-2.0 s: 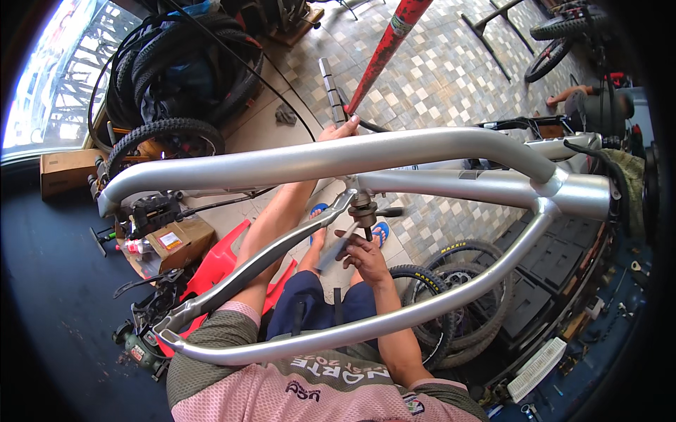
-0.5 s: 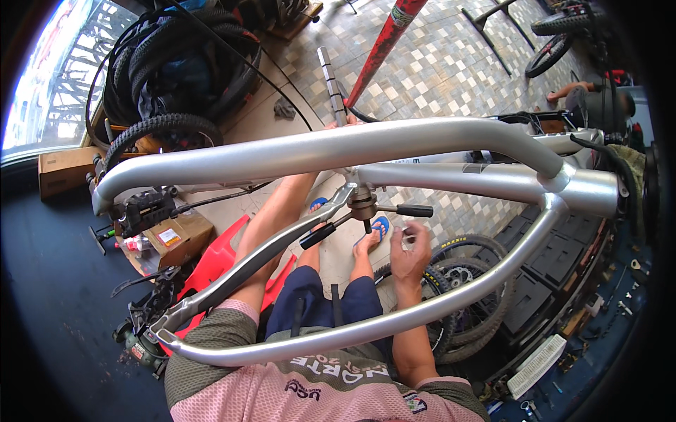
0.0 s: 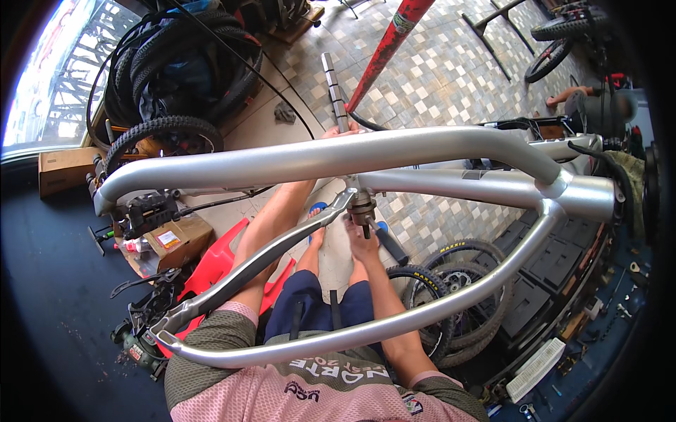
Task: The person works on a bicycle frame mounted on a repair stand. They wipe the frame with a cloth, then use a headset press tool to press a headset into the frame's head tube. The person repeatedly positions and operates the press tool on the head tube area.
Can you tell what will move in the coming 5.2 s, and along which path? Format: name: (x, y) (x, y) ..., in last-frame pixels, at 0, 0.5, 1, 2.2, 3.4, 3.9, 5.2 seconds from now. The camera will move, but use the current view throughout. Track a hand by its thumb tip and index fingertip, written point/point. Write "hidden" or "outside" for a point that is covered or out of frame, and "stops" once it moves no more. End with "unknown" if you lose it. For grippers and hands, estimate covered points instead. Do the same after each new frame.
headset press with notched rod and black handles: (361, 206) (362, 204) (364, 203) (361, 223) (354, 190) (361, 221) (350, 197)
round metal press stop plate: hidden hidden (352, 132) (352, 155) stops
right hand: (345, 222)/(349, 214) (323, 242)/(319, 233) (345, 276)/(363, 251) (350, 223)/(347, 232) (356, 211)/(361, 206) (317, 232)/(312, 248) (302, 240)/(298, 238)

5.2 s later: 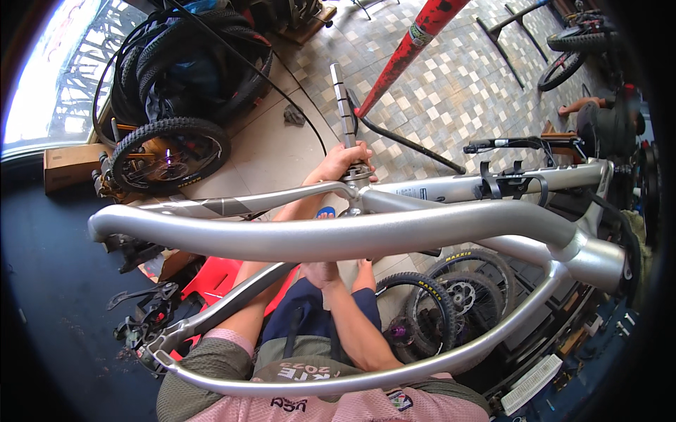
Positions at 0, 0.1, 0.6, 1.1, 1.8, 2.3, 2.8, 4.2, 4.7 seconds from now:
headset press with notched rod and black handles: (356, 212) (352, 212) (363, 223) (362, 222) (365, 246) (367, 220) (368, 223) stops
left hand: (366, 152)/(359, 158) (366, 151)/(361, 156) (367, 152)/(362, 155) (364, 150)/(358, 155) (364, 149)/(362, 154) (342, 146)/(350, 144) (366, 205)/(372, 208) (354, 221)/(358, 230) (389, 222)/(405, 223)
right hand: (307, 253)/(302, 250) (313, 271)/(315, 267) (400, 234)/(413, 225) (363, 229)/(366, 221) (342, 229)/(349, 220) (391, 233)/(392, 225) (377, 269)/(391, 259) (400, 273)/(395, 274) (289, 272)/(306, 275)

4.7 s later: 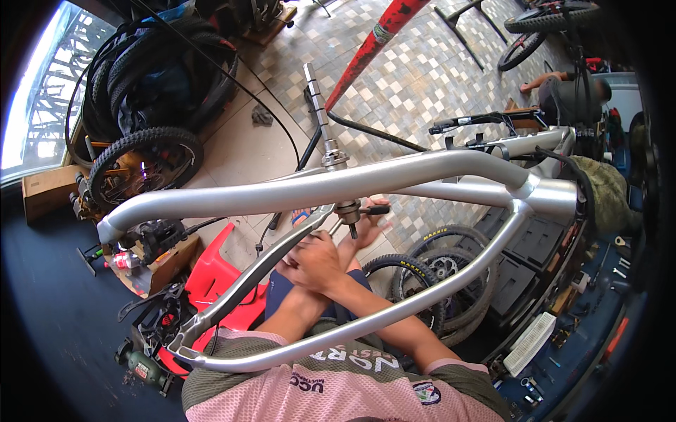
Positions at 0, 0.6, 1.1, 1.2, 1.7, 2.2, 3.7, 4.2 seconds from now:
headset press with notched rod and black handles: (348, 211) (345, 205) (345, 204) (343, 203) (349, 219) (359, 268) (336, 359) (340, 350)
round metal press stop plate: (335, 158) hidden hidden hidden (329, 139) (319, 136) (361, 302) (380, 285)
left hand: (368, 206)/(382, 206) (302, 158)/(312, 156) (331, 139)/(332, 143) (325, 138)/(328, 142) (334, 135)/(338, 144) (315, 114)/(323, 122) (376, 301)/(375, 295) (394, 287)/(391, 282)
right hand: (283, 258)/(299, 259) (355, 224)/(354, 203) (329, 216)/(348, 196) (325, 216)/(340, 197) (338, 242)/(348, 221) (358, 315)/(368, 296) (316, 366)/(318, 365) (316, 353)/(319, 355)

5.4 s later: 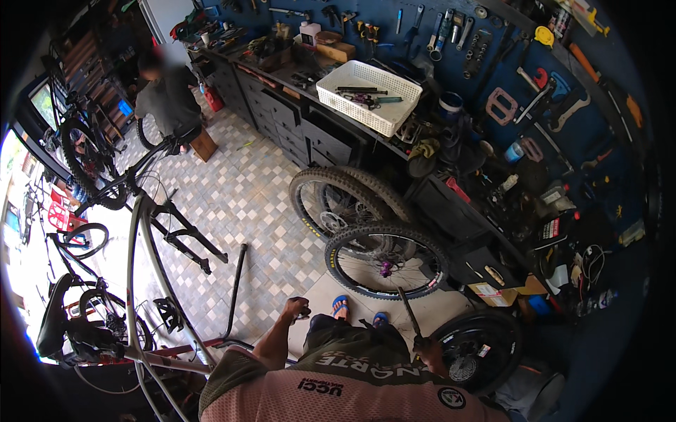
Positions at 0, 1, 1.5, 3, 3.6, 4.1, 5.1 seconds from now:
headset press with notched rod and black handles: (413, 321) (384, 302) (316, 234) (281, 164) (280, 158) (284, 147) (242, 108)
round metal press stop plate: (302, 311) (281, 304) (227, 197) (268, 38) hidden hidden (193, 99)
small metal press bushing: hidden hidden hidden hidden hidden (250, 38) (207, 93)
left hand: (308, 301)/(308, 302) (281, 295)/(281, 292) (236, 195)/(240, 186) (277, 39)/(275, 40) (282, 41)/(279, 41) (249, 36)/(250, 42) (203, 88)/(204, 95)
right hand: (410, 350)/(414, 344) (395, 331)/(405, 319) (330, 264)/(339, 250) (286, 183)/(286, 182) (276, 172)/(287, 173) (291, 165)/(300, 160) (270, 120)/(270, 111)

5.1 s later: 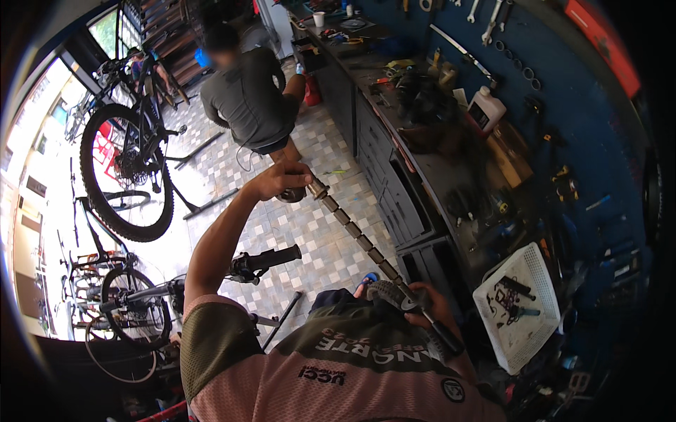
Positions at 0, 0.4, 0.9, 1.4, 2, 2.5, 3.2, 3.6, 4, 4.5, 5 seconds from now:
headset press with notched rod and black handles: (372, 251) (379, 273) (368, 317) (348, 378) outside outside outside outside outside (290, 421) (285, 421)
round metal press stop plate: (292, 192) (310, 259) (291, 309) (319, 392) outside outside (238, 416) (234, 417) stops
small metal press bushing: (318, 189) (366, 277) (384, 349) (376, 392) outside outside outside outside outside stops
left hand: (313, 181)/(311, 185) (314, 272)/(344, 251) (279, 305)/(296, 278) (306, 386)/(318, 383) outside outside (229, 417)/(237, 414) (223, 417)/(232, 414) stops
right hand: (407, 317)/(411, 289) (375, 344)/(396, 294) (378, 376)/(382, 342) (386, 408)/(377, 388) outside outside outside outside outside stops

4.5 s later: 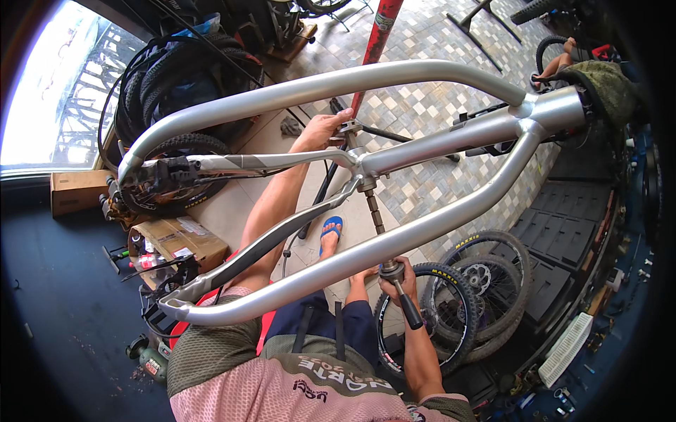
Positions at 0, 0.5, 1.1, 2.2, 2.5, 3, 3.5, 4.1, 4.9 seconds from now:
headset press with notched rod and black handles: (378, 224) (377, 216) (375, 216) (365, 201) (363, 195) (364, 199) stops
round metal press stop plate: (348, 129) (346, 127) (345, 137) (346, 141) (346, 141) (347, 141) (354, 144) (350, 135) (344, 133)
small metal press bushing: (388, 263) (389, 258) hidden hidden hidden (365, 201) stops
left hand: (349, 108)/(351, 124) (346, 107)/(349, 122) (352, 119)/(346, 141) (348, 127)/(331, 140) (348, 125)/(333, 142) (352, 128)/(357, 126) (358, 126)/(363, 125) (353, 116)/(359, 119) (352, 108)/(358, 118)
right hand: (379, 279)/(391, 260) (380, 276)/(391, 257) (374, 263)/(390, 242) (362, 221)/(372, 198) stops

